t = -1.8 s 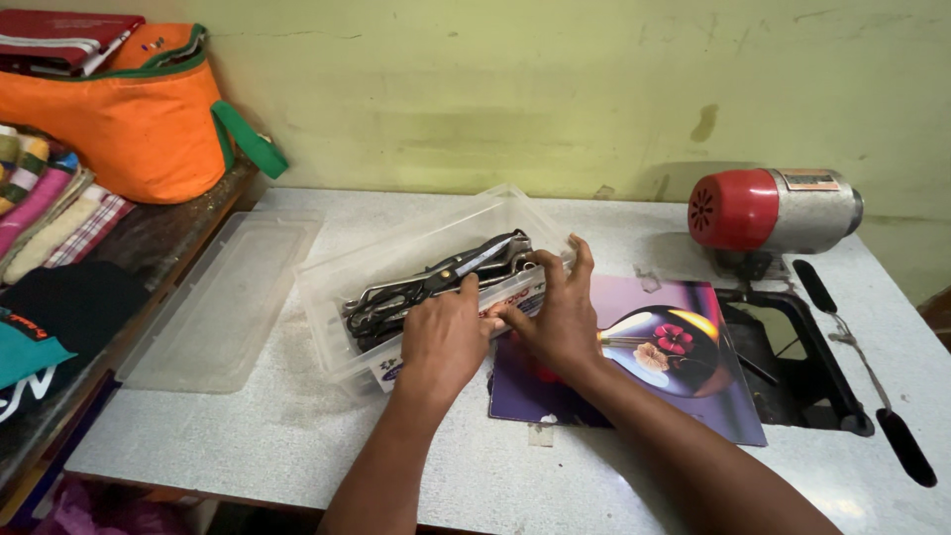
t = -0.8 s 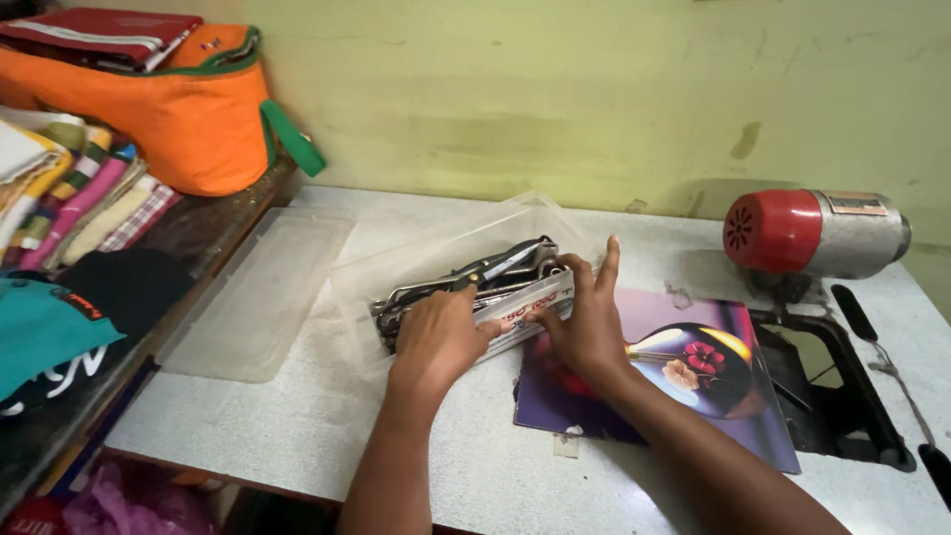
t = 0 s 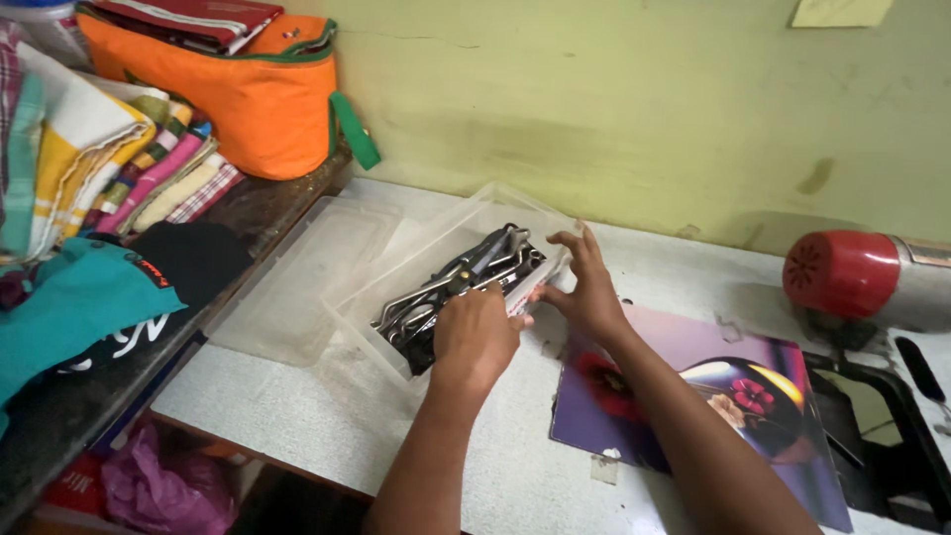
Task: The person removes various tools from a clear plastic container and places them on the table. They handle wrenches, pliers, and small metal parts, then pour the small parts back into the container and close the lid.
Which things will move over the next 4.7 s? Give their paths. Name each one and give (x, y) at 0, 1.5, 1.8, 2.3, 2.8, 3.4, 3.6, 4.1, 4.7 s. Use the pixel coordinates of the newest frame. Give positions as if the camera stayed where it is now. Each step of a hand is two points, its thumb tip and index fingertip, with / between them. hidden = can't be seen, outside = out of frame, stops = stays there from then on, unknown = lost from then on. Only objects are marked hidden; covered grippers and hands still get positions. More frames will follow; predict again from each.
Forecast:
clear plastic container: (446, 297) (427, 321) stops
black scissors: (462, 276) (422, 297) (417, 308) (438, 257) (619, 279) (598, 326) (564, 348) (553, 351) (555, 370)
large silver ring wrench: hidden hidden hidden hidden (450, 286) (450, 286) (439, 289) (438, 289) (454, 241)
left hand: (530, 320)/(495, 307) (399, 318)/(396, 321) (409, 308)/(405, 309) (390, 264)/(407, 271) (449, 339)/(440, 317) (410, 305)/(431, 291) (404, 301)/(409, 299) (402, 316)/(402, 307) (426, 258)/(435, 249)
right hand: (531, 294)/(553, 237) (452, 295)/(437, 291) (403, 289)/(423, 269) (436, 236)/(430, 223) (593, 251)/(605, 219) (583, 301)/(598, 293) (557, 311)/(571, 307) (539, 301)/(561, 301) (505, 275)/(508, 267)

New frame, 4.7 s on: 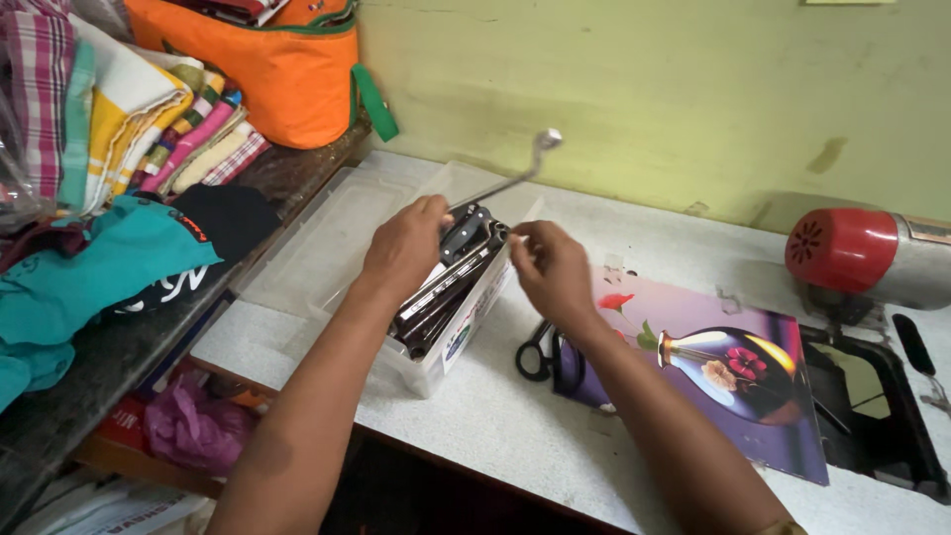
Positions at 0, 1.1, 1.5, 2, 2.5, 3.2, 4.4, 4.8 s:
large silver ring wrench: (464, 205) (571, 283) (547, 313) (548, 312) (554, 329) stops
silver ring wrench: hidden hidden (489, 256) (463, 266) (465, 215) (591, 267) (563, 320) (610, 343)
shiny offset ring wrench: hidden hidden hidden hidden hidden (473, 269) (453, 272) (527, 234)
left hand: (437, 223)/(446, 215) (463, 298)/(451, 288) (459, 299)/(453, 286) (429, 291)/(431, 274) (451, 220)/(442, 232) (476, 235)/(491, 231) (440, 271)/(432, 264) (501, 245)/(498, 238)
right hand: (512, 240)/(514, 234) (559, 256)/(567, 254) (543, 287)/(549, 270) (537, 283)/(551, 273) (537, 253)/(552, 260) (567, 242)/(572, 252) (547, 253)/(554, 263) (511, 234)/(490, 227)

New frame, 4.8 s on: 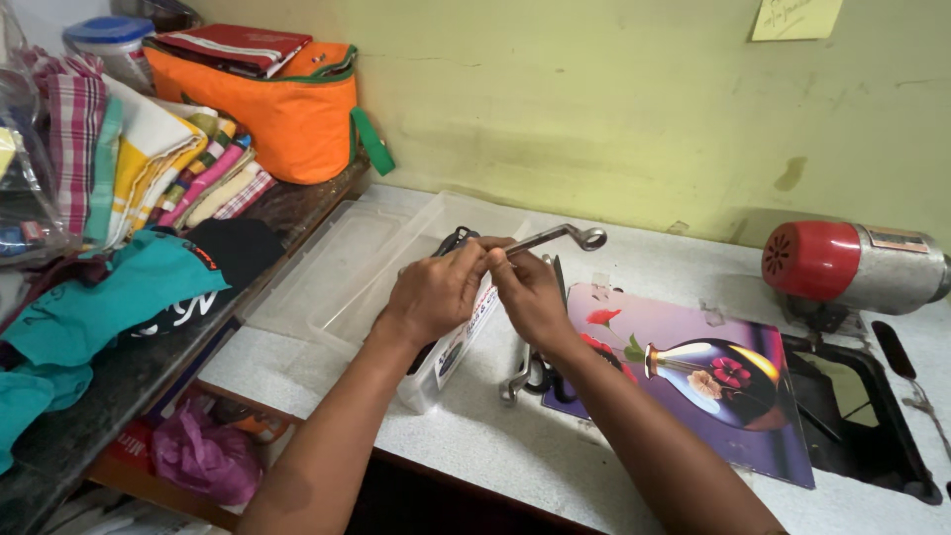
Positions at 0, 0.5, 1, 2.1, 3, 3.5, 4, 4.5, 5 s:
shiny offset ring wrench: (505, 251) (596, 229) (560, 295) (555, 318) (563, 320) stops
dark brown tube rod: hidden hidden (457, 304) (458, 262) (594, 209) (588, 295) (581, 299) (592, 299) (605, 296)
slim silver ring wrench: hidden hidden hidden hidden hidden hidden hidden (464, 290) (469, 270)
left hand: (483, 262)/(480, 256) (455, 236)/(454, 246) (446, 331)/(443, 316) (424, 276)/(422, 281) (527, 287)/(534, 262) (461, 269)/(464, 261) (455, 304)/(458, 291) (457, 312)/(449, 297) (462, 280)/(451, 273)
right hand: (491, 251)/(473, 247) (611, 201)/(584, 232) (550, 270)/(561, 299) (540, 290)/(565, 298) (564, 218)/(558, 228) (574, 291)/(589, 297) (570, 301)/(589, 306) (557, 278)/(573, 281) (534, 270)/(551, 277)

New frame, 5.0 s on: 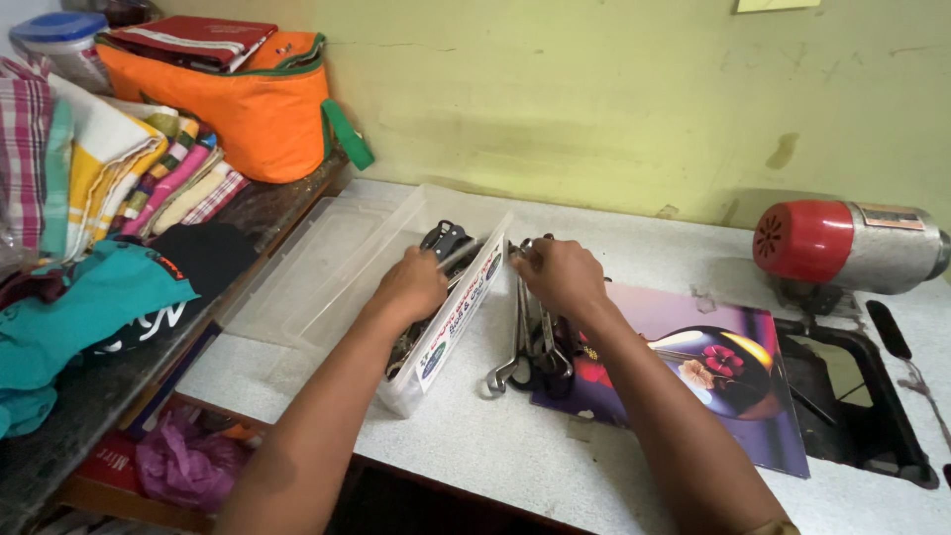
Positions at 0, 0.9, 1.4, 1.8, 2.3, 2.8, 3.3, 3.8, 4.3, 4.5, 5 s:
slim silver ring wrench: (450, 263) (563, 253) (561, 309) (561, 318) hidden hidden hidden hidden hidden hidden hidden
silver open-end wrench: hidden hidden hidden (439, 286) (459, 248) (538, 215) (544, 295) (538, 294) hidden hidden hidden
left hand: (442, 274)/(432, 266) (439, 284)/(434, 269) (444, 305)/(442, 297) (445, 305)/(439, 281) (467, 246)/(471, 233) (442, 259)/(442, 250) (439, 307)/(445, 298) (444, 301)/(438, 298) (456, 295)/(453, 294) (446, 309)/(442, 290) (445, 278)/(448, 263)
right hand: (515, 261)/(534, 267) (556, 231)/(560, 255) (538, 280)/(559, 280) (535, 257)/(548, 262) (458, 269)/(473, 259) (543, 209)/(536, 223) (534, 278)/(543, 294) (532, 285)/(541, 284) (490, 265)/(505, 272) stops

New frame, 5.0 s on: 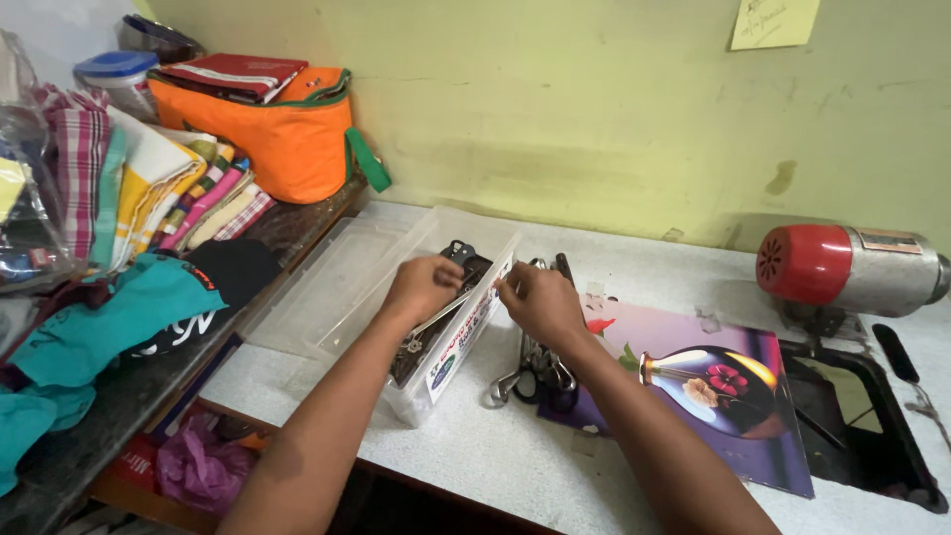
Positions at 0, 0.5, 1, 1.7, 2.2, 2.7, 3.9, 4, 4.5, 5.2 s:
dark steel wrench: hidden hidden (439, 308) (451, 305) (569, 259) (564, 303) hidden hidden hidden hidden
small open-end wrench: hidden hidden hidden hidden hidden (445, 303) (500, 239) (550, 225) (556, 300) (554, 296)
left hand: (457, 293)/(461, 279) (466, 322)/(465, 319) (449, 271)/(459, 286) (472, 273)/(475, 282) (474, 277)/(481, 291) (467, 305)/(471, 299) (474, 212)/(486, 200) (469, 243)/(479, 236) (467, 319)/(471, 312) (463, 293)/(461, 291)
right hand: (499, 285)/(512, 289) (497, 287)/(510, 291) (490, 288)/(502, 286) (479, 274)/(486, 280) (600, 220)/(603, 230) (567, 268)/(569, 268) (489, 261)/(494, 272) (529, 240)/(537, 251) (554, 291)/(565, 279) (548, 278)/(560, 262)

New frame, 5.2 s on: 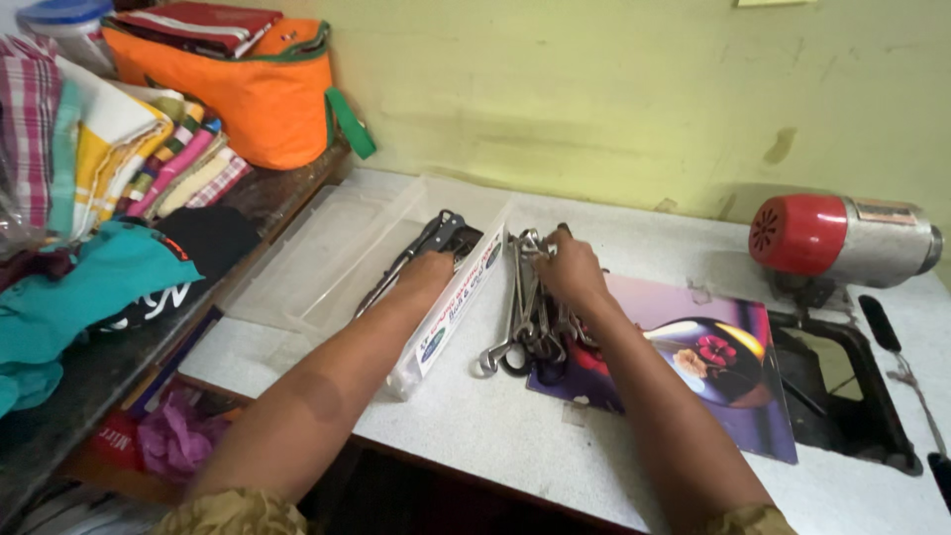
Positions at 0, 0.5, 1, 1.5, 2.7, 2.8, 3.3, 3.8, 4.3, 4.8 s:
short steel wrench: hidden (444, 271) (449, 225) (548, 228) (570, 276) (565, 271) (565, 271) hidden hidden hidden
small silver wrench: hidden hidden hidden hidden (443, 278) (438, 269) (459, 229) (544, 272) stops
left hand: (451, 273)/(449, 271) (450, 284)/(447, 280) (459, 234)/(457, 211) (499, 241)/(489, 220) (461, 285)/(464, 278) (455, 249)/(458, 241) (447, 205)/(451, 197) (464, 288)/(470, 280) (473, 277)/(470, 287) (474, 281)/(471, 291)
right hand: (539, 257)/(552, 240) (509, 255)/(518, 243) (494, 257)/(500, 244) (534, 219)/(532, 218) (559, 263)/(580, 267) (540, 258)/(558, 264) (463, 256)/(476, 252) (549, 263)/(553, 271) (554, 280)/(555, 283) (551, 272)/(556, 278)

